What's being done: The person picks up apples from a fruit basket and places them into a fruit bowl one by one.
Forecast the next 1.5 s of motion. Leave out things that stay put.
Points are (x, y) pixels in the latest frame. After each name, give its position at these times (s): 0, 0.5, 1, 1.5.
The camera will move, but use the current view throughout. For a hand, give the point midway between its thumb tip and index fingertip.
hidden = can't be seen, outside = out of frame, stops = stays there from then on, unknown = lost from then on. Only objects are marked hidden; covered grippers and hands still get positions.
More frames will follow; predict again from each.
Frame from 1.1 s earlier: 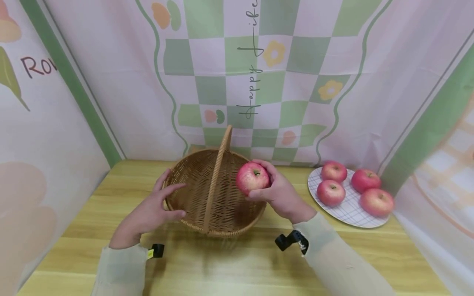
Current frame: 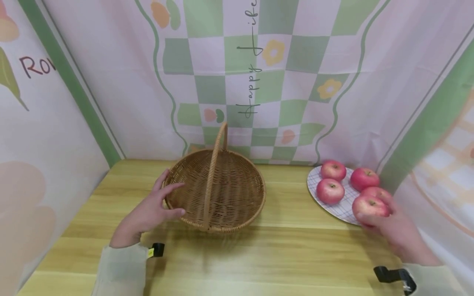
red apple: (370, 210) (357, 207) stops
right hand: (373, 203) (355, 197) (373, 202) (375, 194)

